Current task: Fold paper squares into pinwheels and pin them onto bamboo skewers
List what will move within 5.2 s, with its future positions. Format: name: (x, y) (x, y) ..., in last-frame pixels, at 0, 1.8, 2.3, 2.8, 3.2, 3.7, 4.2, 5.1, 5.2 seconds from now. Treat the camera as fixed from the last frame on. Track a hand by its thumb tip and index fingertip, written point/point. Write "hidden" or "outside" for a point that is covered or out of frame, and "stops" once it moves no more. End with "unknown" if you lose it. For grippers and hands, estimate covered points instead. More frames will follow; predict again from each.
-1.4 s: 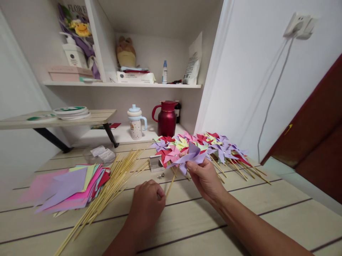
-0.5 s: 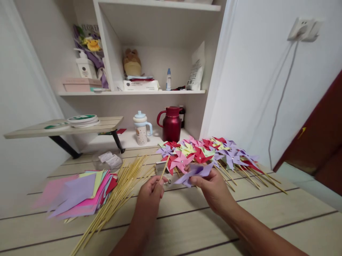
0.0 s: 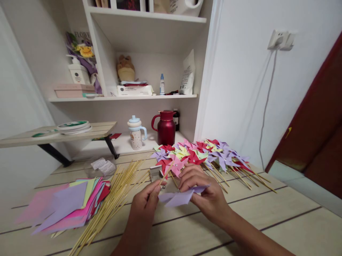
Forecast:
purple paper pinwheel: (181, 195) (198, 194) (198, 195) (198, 194) (197, 194) (199, 196) (202, 201) stops
bamboo skewer: (162, 183) (182, 187) (182, 187) (181, 187) (180, 188) (182, 190) (171, 196) stops
left hand: (162, 186)/(165, 183) (174, 200)/(178, 206) unknown
right hand: (180, 193)/(181, 194) (198, 186)/(195, 189) (197, 185)/(195, 188) (197, 188)/(195, 189) (196, 187)/(195, 190) (196, 189)/(196, 192) (199, 190)/(209, 182) (201, 193)/(200, 189) (200, 193)/(199, 188)

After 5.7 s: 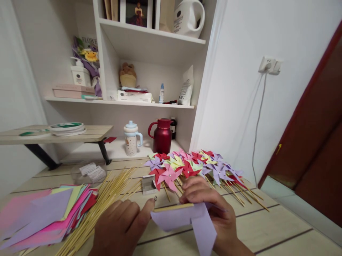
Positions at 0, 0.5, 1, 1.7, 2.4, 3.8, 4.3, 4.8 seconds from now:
purple paper pinwheel: (192, 220) (191, 217) (183, 190) (166, 179) (138, 170) (143, 173) (148, 173) (148, 174)
bamboo skewer: (159, 210) (161, 211) (161, 201) (157, 202) (143, 210) (148, 209) (151, 209) (152, 209)
left hand: (143, 212)/(151, 203) (145, 214)/(153, 204) (156, 211)/(160, 206) (161, 203)/(164, 214) (145, 195)/(151, 198) (149, 196)/(155, 201) (154, 198)/(161, 206) (153, 199)/(161, 206)
right hand: (193, 212)/(191, 204) (191, 205)/(189, 209) (180, 191)/(185, 193) (190, 177)/(189, 164) (155, 215)/(150, 213) (149, 237)/(151, 232) (149, 234)/(143, 209) (149, 231)/(145, 222)

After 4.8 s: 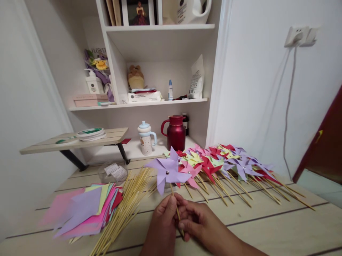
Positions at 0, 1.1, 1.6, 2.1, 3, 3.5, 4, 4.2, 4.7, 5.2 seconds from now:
left hand: (177, 196)/(185, 203) (174, 195)/(179, 198) (174, 195)/(180, 196) (173, 194)/(180, 195) (176, 195)/(182, 195) (178, 196)/(186, 199) (179, 198)/(184, 200) (181, 199)/(183, 200) (180, 200)/(182, 205) (178, 200)/(179, 206)
right hand: (176, 227)/(170, 218) (178, 231)/(177, 225) (177, 231)/(176, 225) (179, 231)/(178, 225) (177, 222)/(179, 223) (177, 217)/(181, 224) (179, 212)/(184, 218) (180, 213)/(184, 219) (182, 203)/(182, 213) (181, 220)/(183, 220)

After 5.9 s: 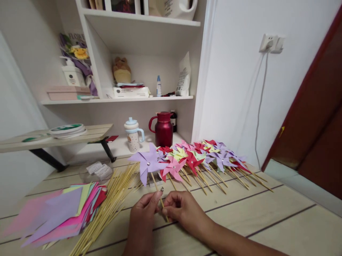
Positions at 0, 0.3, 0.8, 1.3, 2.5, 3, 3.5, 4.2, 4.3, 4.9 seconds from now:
purple paper pinwheel: (149, 164) (148, 163) (150, 164) (151, 164) (195, 144) (205, 147) (206, 151) (205, 153) (204, 153) (206, 156)
bamboo skewer: (159, 194) (158, 195) (159, 196) (161, 196) (206, 169) (221, 171) (221, 174) (219, 175) (219, 175) (221, 178)
left hand: (162, 192)/(162, 198) (161, 193)/(162, 197) (162, 195)/(162, 199) (162, 194)/(164, 200) (167, 201)/(169, 201) (171, 207)/(176, 207) (175, 210)/(179, 210) (174, 211)/(179, 211) (174, 211)/(178, 211) (172, 208)/(176, 207)
right hand: (163, 212)/(166, 212) (161, 211)/(163, 209) (162, 209)/(165, 210) (164, 207)/(166, 210) (212, 181)/(214, 184) (226, 179)/(227, 183) (228, 181)/(229, 183) (228, 181)/(228, 183) (228, 181)/(228, 183) (226, 171)/(232, 180)

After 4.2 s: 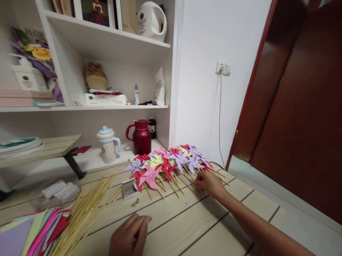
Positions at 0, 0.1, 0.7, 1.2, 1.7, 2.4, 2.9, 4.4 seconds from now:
purple paper square: (13, 239) (13, 239) (13, 239) (13, 239) (13, 239) (13, 239) outside (131, 200)
left hand: (147, 224)/(151, 222) (146, 224)/(151, 223) (143, 221)/(148, 219) (110, 209)/(117, 205) (111, 208)/(116, 206) outside/(1, 243) outside/(9, 250) (129, 228)/(137, 219)
right hand: (198, 183)/(198, 185) (198, 183)/(198, 185) (195, 174)/(200, 182) (145, 224)/(148, 232) outside outside outside (140, 198)/(140, 199)

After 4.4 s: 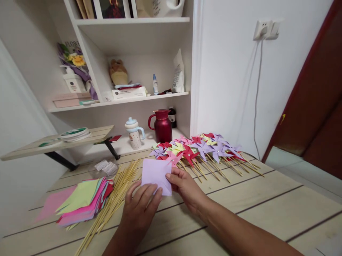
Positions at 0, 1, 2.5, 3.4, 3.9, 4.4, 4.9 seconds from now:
purple paper square: (157, 176) (159, 182) (154, 184) (153, 181) (143, 186) (141, 185) (151, 189)
left hand: (157, 196)/(163, 190) (134, 181)/(144, 186) (150, 188)/(149, 198) (149, 187)/(150, 194) (146, 186)/(146, 185) (144, 185)/(144, 185) (148, 186)/(153, 185)
right hand: (165, 175)/(164, 176) (166, 174)/(169, 180) (170, 168)/(164, 173) (159, 190)/(159, 179) (160, 186)/(162, 170) (159, 194)/(152, 183) (162, 197)/(153, 196)

